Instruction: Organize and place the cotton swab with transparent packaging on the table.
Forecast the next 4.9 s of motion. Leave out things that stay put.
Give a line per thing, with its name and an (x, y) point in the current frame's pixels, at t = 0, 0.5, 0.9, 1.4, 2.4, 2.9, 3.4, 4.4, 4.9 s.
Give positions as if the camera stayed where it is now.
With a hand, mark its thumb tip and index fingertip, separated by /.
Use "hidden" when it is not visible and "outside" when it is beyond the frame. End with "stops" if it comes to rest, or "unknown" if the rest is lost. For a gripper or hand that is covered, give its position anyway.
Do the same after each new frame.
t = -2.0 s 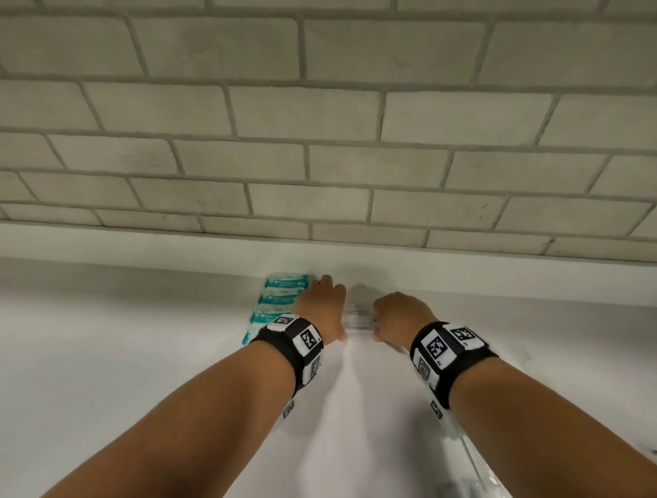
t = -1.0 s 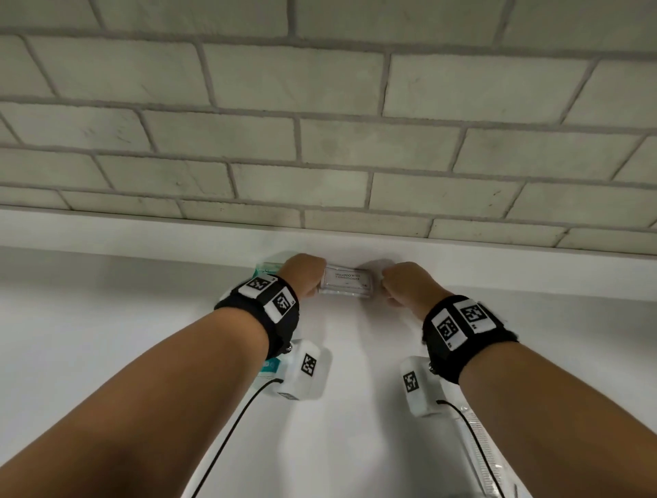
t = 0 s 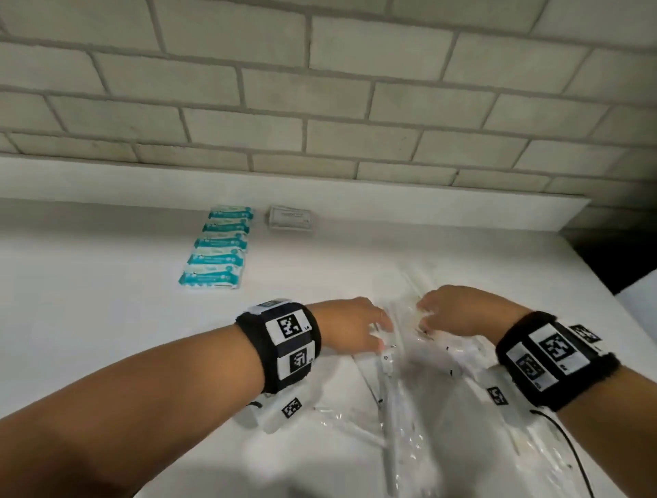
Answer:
bunch of small white sachets: hidden hidden hidden hidden hidden hidden (351, 340) (296, 319) (243, 333)
left hand: (384, 344)/(392, 327) (362, 392)/(364, 360) (366, 394)/(374, 361) (364, 384)/(382, 317) (384, 392)/(377, 351) (386, 386)/(371, 358) (368, 318)/(370, 341) (318, 314)/(329, 309) (259, 331)/(278, 323)
right hand: (421, 319)/(418, 305) (457, 381)/(450, 384) (456, 370)/(453, 346) (458, 362)/(448, 353) (472, 370)/(469, 333) (485, 370)/(504, 347) (463, 356)/(465, 328) (363, 302)/(360, 313) (290, 315)/(298, 316)

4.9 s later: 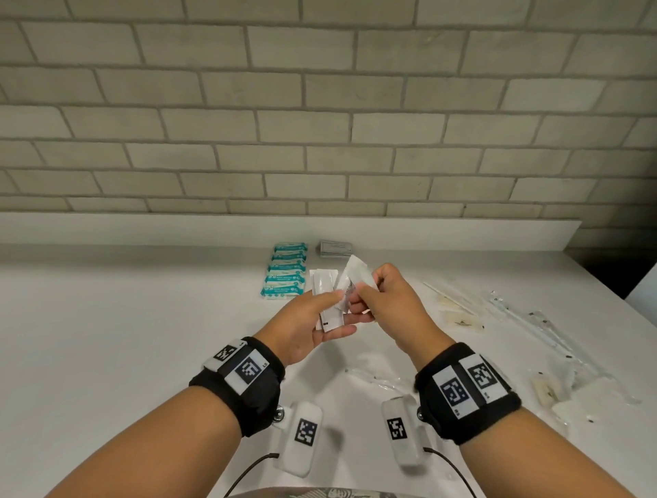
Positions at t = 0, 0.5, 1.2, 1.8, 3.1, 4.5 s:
bunch of small white sachets: (334, 296) (351, 291) (405, 276) (421, 287) (393, 285) (350, 289)
left hand: (345, 292)/(357, 286) (363, 297)/(366, 283) (414, 275)/(415, 275) (423, 276)/(421, 296) (391, 276)/(393, 265) (370, 282)/(369, 276)
right hand: (362, 284)/(367, 285) (369, 286)/(375, 268) (434, 269)/(421, 265) (426, 280)/(416, 271) (398, 275)/(398, 265) (367, 306)/(388, 233)

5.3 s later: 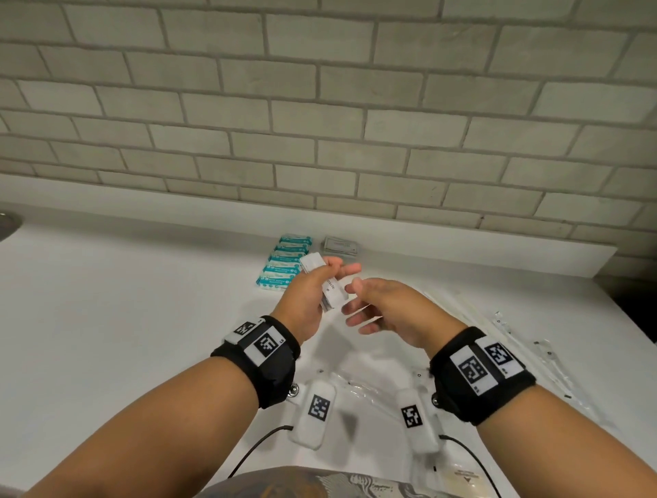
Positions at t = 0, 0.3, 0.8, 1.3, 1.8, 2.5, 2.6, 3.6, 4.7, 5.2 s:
bunch of small white sachets: (324, 281) (332, 292) (350, 339) (349, 331) (342, 279) (338, 265) stops
bunch of clear cotton swab packets: (462, 480) (462, 480) hidden hidden hidden hidden hidden (456, 475) (467, 362) (520, 432)
left hand: (339, 266)/(342, 263) (349, 277)/(352, 282) (339, 345)/(348, 322) (342, 339)/(344, 326) (335, 286)/(332, 277) (332, 271)/(330, 262) (331, 271)/(330, 254) (409, 420)/(418, 407) (469, 377)/(467, 350) (526, 443)/(546, 418)
right hand: (350, 282)/(344, 290) (339, 300)/(336, 300) (351, 337)/(363, 344) (356, 342)/(355, 324) (346, 287)/(348, 275) (345, 277)/(345, 258) (345, 279)/(349, 252) outside/(463, 459) (560, 457)/(560, 405) (582, 441)/(564, 400)

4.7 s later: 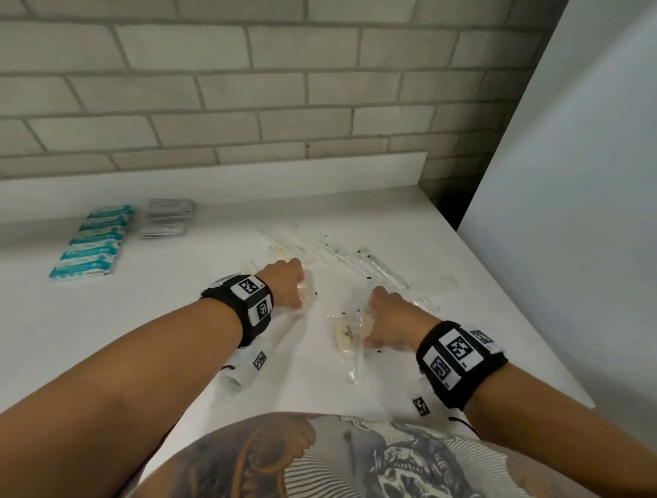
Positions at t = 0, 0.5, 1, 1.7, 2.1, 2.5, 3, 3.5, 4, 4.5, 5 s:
bunch of clear cotton swab packets: (306, 291) (347, 336) (334, 319) (309, 264) (309, 266) (314, 274) (320, 279) (323, 299) (328, 251) (253, 263) (129, 274)
left hand: (299, 305)/(299, 280) (340, 345)/(359, 318) (337, 333)/(332, 307) (309, 271)/(299, 254) (311, 282)/(290, 251) (308, 294)/(306, 263) (323, 296)/(294, 268) (334, 291)/(313, 288) (326, 231)/(328, 232) (261, 257)/(268, 251) (141, 272)/(150, 261)
right hand: (367, 346)/(372, 303) (385, 326)/(376, 298) (379, 323)/(366, 298) (373, 319)/(358, 298) (369, 315)/(362, 294) (363, 292)/(363, 263) (345, 316)/(348, 296) (359, 296)/(372, 294) (340, 248)/(355, 245) (270, 255)/(281, 261) (173, 270)/(160, 279)

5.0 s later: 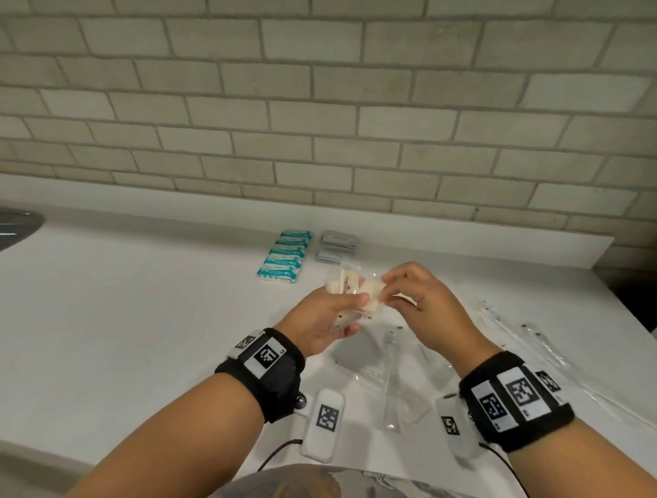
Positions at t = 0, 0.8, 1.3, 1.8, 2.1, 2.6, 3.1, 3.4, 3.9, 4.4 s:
bunch of clear cotton swab packets: (355, 293) (250, 283) (249, 286) (262, 282) (254, 278) (244, 290) (250, 286) (255, 279) (257, 289) (245, 270)
left hand: (367, 293)/(368, 286) (255, 277)/(266, 271) (256, 281)/(264, 272) (269, 284)/(274, 274) (271, 286)/(277, 278) (246, 288)/(254, 276) (261, 289)/(269, 276) (258, 285)/(261, 277) (267, 281)/(266, 270) (258, 275)/(265, 268)
right hand: (389, 299)/(380, 303) (328, 291)/(330, 300) (263, 292)/(272, 289) (276, 261)/(281, 270) (317, 268)/(314, 275) (294, 278)/(296, 283) (268, 279)/(274, 279) (286, 274)/(288, 271) (266, 284)/(270, 274) (319, 281)/(318, 283)

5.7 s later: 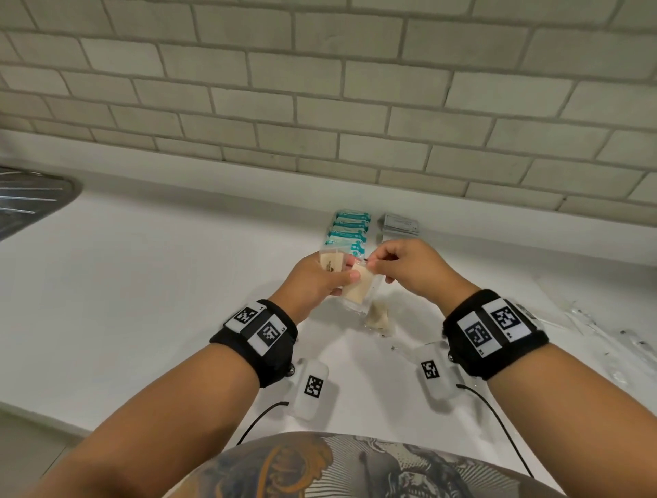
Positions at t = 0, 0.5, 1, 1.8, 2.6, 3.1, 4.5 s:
bunch of clear cotton swab packets: (345, 275) (317, 281) (321, 278) (353, 279) (377, 313) (376, 305) (388, 277)
left hand: (357, 273)/(355, 261) (326, 275)/(332, 269) (331, 279)/(332, 265) (348, 277)/(349, 265) (365, 306)/(365, 310) (370, 308)/(362, 292) (383, 278)/(375, 245)
right hand: (370, 263)/(369, 266) (379, 276)/(381, 282) (380, 283)/(379, 287) (365, 262)/(363, 252) (382, 296)/(397, 298) (374, 311)/(378, 304) (393, 278)/(395, 278)

